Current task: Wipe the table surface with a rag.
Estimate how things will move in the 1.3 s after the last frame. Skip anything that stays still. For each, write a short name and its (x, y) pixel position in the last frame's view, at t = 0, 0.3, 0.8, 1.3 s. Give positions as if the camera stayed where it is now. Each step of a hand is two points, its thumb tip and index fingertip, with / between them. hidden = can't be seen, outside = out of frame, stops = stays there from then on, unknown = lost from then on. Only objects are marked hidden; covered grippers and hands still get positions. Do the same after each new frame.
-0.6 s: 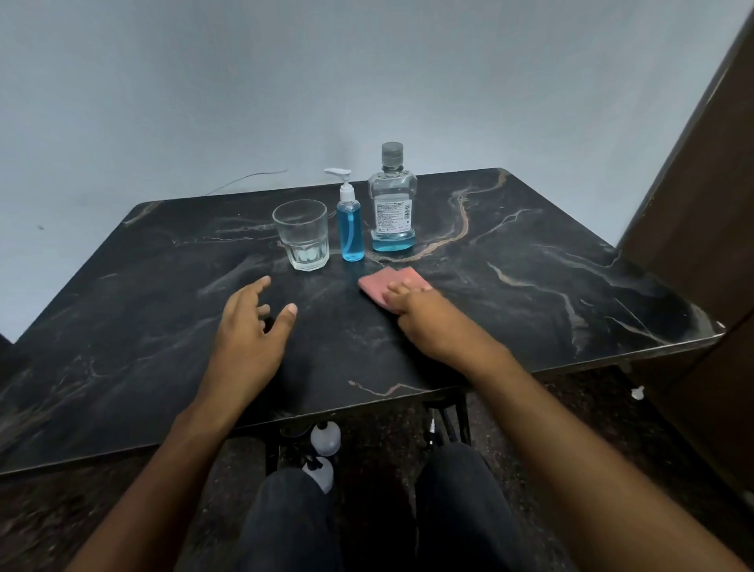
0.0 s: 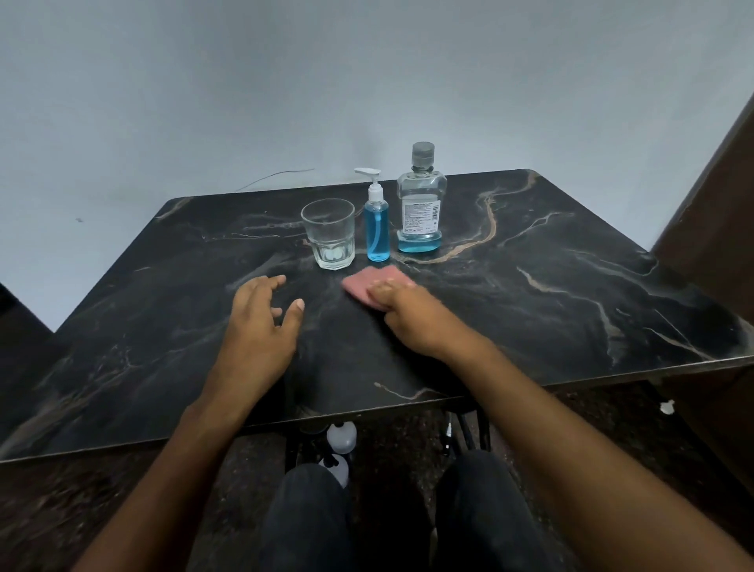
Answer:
pink folded rag: (377, 285) (349, 341) (261, 261) (266, 256)
left hand: (297, 301)/(286, 277) (271, 296)/(277, 281) (235, 293)/(211, 268) (225, 275)/(216, 264)
right hand: (396, 314)/(367, 292) (389, 340)/(350, 336) (292, 247)/(277, 227) (262, 280)/(253, 259)

